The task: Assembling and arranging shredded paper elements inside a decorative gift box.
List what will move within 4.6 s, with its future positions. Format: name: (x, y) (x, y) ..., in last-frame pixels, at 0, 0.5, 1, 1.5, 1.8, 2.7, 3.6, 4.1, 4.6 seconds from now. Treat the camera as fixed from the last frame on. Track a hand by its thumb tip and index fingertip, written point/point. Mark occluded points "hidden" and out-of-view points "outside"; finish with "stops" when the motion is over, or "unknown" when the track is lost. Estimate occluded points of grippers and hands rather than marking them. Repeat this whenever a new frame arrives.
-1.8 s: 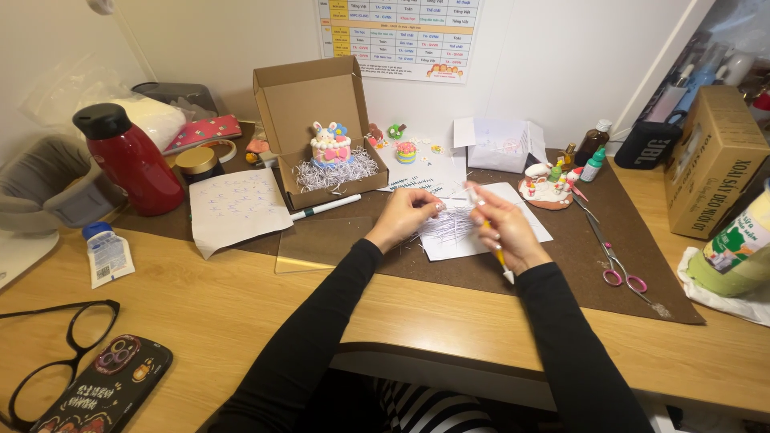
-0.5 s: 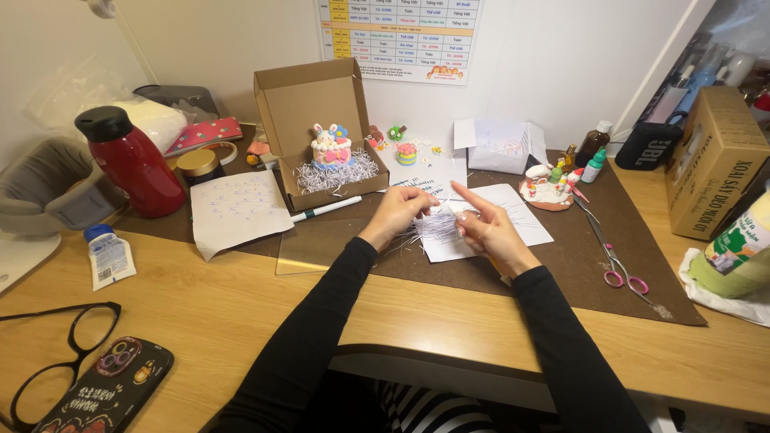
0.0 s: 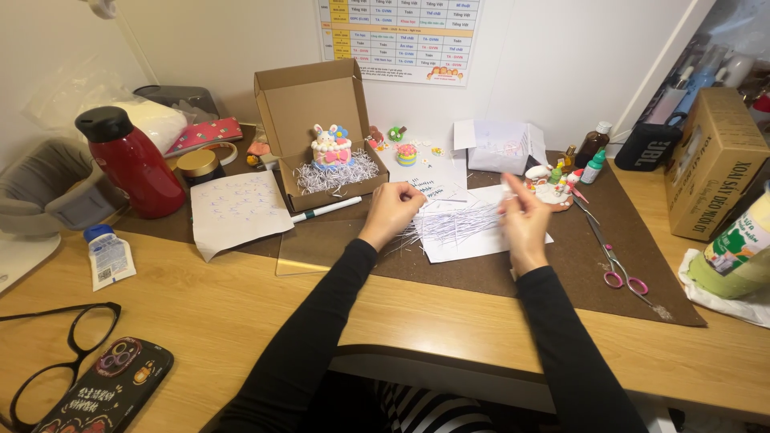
yellow sculpting tool with white tips: (510, 235) (481, 248) (484, 252) (492, 245) (488, 243) (496, 236) (514, 240) (483, 243) (493, 234)
thin white paper strip: (426, 201) (452, 214) (446, 214) (436, 213) (437, 218) (336, 163) hidden hidden hidden
left hand: (422, 200)/(423, 202) (445, 211)/(440, 213) (439, 214)/(447, 216) (433, 207)/(436, 211) (436, 216)/(438, 222) (335, 165)/(338, 166) (446, 204)/(435, 190) (446, 204)/(451, 200) (434, 211)/(439, 205)
right hand: (507, 202)/(506, 174) (468, 217)/(457, 202) (459, 216)/(447, 195) (477, 213)/(469, 182) (472, 210)/(463, 187) (494, 211)/(487, 184) (515, 207)/(519, 185) (464, 212)/(458, 189) (481, 201)/(473, 181)

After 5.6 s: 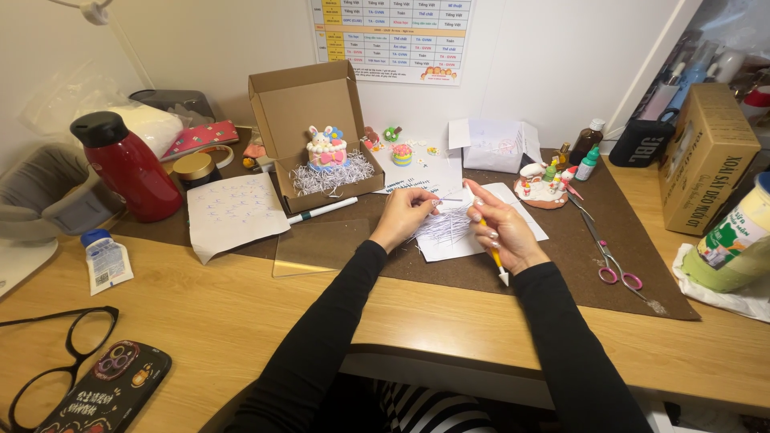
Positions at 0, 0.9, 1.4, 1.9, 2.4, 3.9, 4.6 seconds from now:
yellow sculpting tool with white tips: (487, 236) (491, 245) (499, 232) (487, 247) (520, 232) (506, 237) (513, 236)
thin white paper strip: (451, 201) (439, 200) (435, 209) (449, 208) (429, 212) hidden hidden
left hand: (434, 206)/(440, 203) (432, 200)/(437, 197) (436, 211)/(434, 218) (439, 202)/(440, 207) (432, 202)/(435, 209) (451, 212)/(454, 199) (465, 201)/(459, 191)
right hand: (474, 203)/(466, 182) (473, 212)/(474, 180) (504, 205)/(491, 181) (462, 216)/(456, 185) (527, 200)/(527, 175) (500, 203)/(500, 185) (511, 201)/(512, 184)

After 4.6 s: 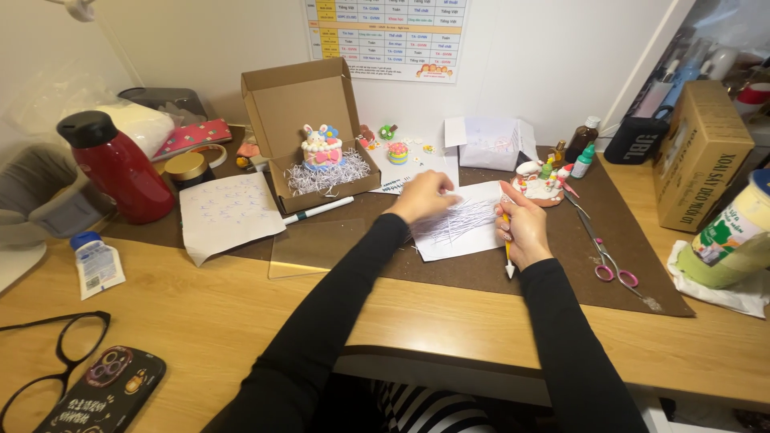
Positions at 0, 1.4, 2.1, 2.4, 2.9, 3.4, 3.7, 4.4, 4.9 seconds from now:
yellow sculpting tool with white tips: (507, 235) (485, 239) (480, 251) (512, 234) (477, 244) (488, 242) (519, 229) (484, 242) (480, 244)
thin white paper strip: (457, 198) (449, 198) (445, 208) (440, 216) (444, 197) (440, 201) (426, 194) (452, 191) (451, 203)
left hand: (458, 200)/(452, 190) (446, 206)/(449, 202) (438, 209)/(443, 208) (441, 205)/(440, 210) (440, 199)/(444, 194) (437, 199)/(440, 199) (423, 193)/(424, 195) (445, 191)/(448, 180) (448, 200)/(454, 199)
right hand: (504, 200)/(505, 182) (468, 205)/(461, 187) (455, 216)/(445, 199) (520, 201)/(523, 177) (452, 213)/(445, 189) (473, 211)/(470, 182) (529, 196)/(544, 169) (467, 209)/(458, 191) (461, 208)/(450, 187)

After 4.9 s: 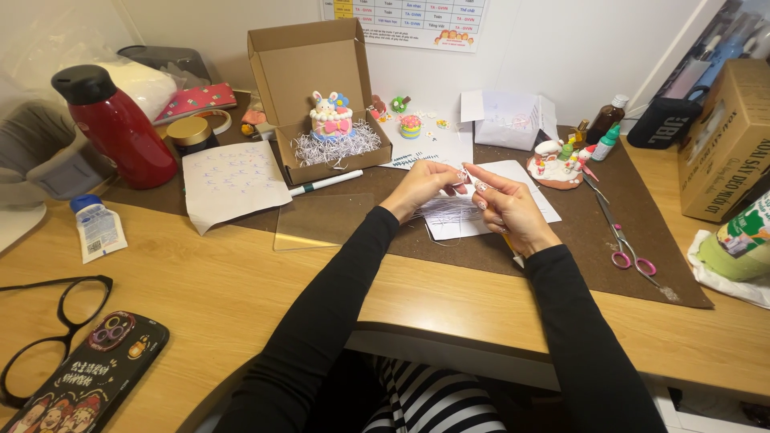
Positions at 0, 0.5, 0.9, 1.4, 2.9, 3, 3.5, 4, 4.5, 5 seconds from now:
yellow sculpting tool with white tips: (496, 224) (508, 216) (492, 225) (513, 221) (514, 219) (505, 225) (506, 218) (488, 225) (506, 212) (503, 219)
thin white paper strip: (467, 180) (455, 195) (458, 185) (402, 154) hidden hidden hidden hidden hidden hidden
thin white paper strip: hidden hidden hidden hidden (444, 151) (446, 158) (457, 178) (462, 173) (460, 175) (442, 165)
left hand: (463, 177)/(470, 177) (457, 186)/(458, 193) (451, 176)/(454, 184) (406, 152)/(406, 153) (445, 148)/(448, 145) (445, 155)/(448, 153) (454, 180)/(458, 180) (456, 168)/(460, 168) (455, 175)/(459, 175) (438, 165)/(440, 164)
right hand: (478, 186)/(468, 164) (510, 181)/(498, 149) (471, 195)/(466, 160) (515, 185)/(513, 161) (511, 182)/(512, 159) (487, 189)/(484, 159) (502, 179)/(499, 154) (470, 187)/(467, 157) (502, 179)/(499, 151) (488, 186)/(486, 152)

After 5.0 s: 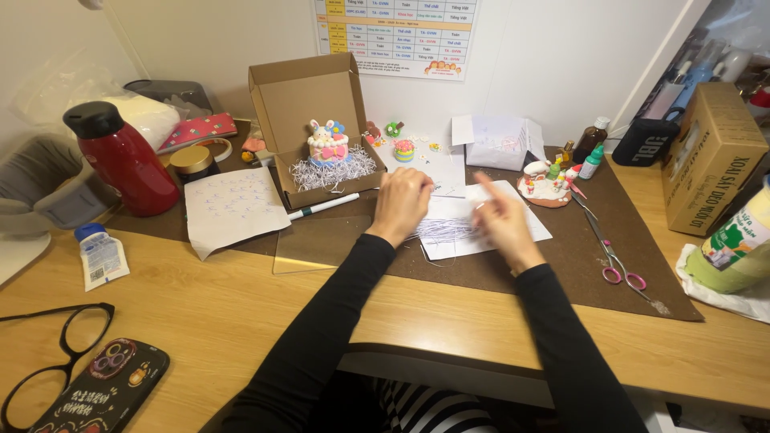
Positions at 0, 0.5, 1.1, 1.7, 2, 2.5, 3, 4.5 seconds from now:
yellow sculpting tool with white tips: (494, 238) (488, 243) (486, 236) (508, 232) (506, 235) (504, 235) (505, 233) (512, 225)
thin white paper strip: (433, 188) (453, 191) (457, 193) (441, 210) (399, 176) hidden hidden hidden
thin white paper strip: hidden hidden hidden hidden hidden hidden (431, 210) (466, 182)
left hand: (429, 187)/(432, 187) (443, 184)/(449, 175) (451, 197)/(453, 194) (439, 201)/(443, 210) (397, 171)/(403, 173) (348, 158)/(361, 145) (430, 210)/(431, 207) (431, 182)/(445, 165)
right hand: (478, 207)/(476, 175) (469, 208)/(459, 193) (470, 202)/(458, 188) (513, 197)/(510, 166) (508, 196)/(509, 170) (505, 199)/(505, 173) (507, 196)/(507, 171) (510, 182)/(510, 190)

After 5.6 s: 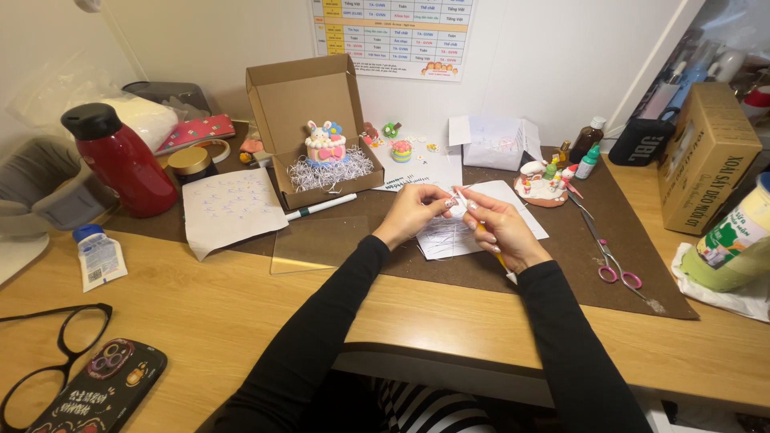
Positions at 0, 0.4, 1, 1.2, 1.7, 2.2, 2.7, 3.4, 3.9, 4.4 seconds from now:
yellow sculpting tool with white tips: (486, 235) (490, 231) (505, 229) (521, 229) (494, 235) (502, 232) (500, 231) stops
thin white paper strip: (455, 198) (462, 190) (444, 202) (431, 195) (441, 213) (331, 158) hidden hidden hidden hidden
left hand: (450, 203)/(456, 199) (446, 199)/(450, 194) (442, 200)/(442, 206) (429, 191)/(431, 196) (444, 205)/(443, 212) (333, 157)/(333, 159) (343, 189)/(324, 170) (317, 173)/(327, 176) (326, 153)/(329, 155) (358, 163)/(355, 156)
right hand: (469, 204)/(459, 187) (477, 198)/(467, 180) (511, 193)/(502, 190) (525, 195)/(529, 171) (490, 206)/(478, 183) (504, 199)/(499, 179) (501, 200)/(497, 181) (497, 202)/(493, 183) stops

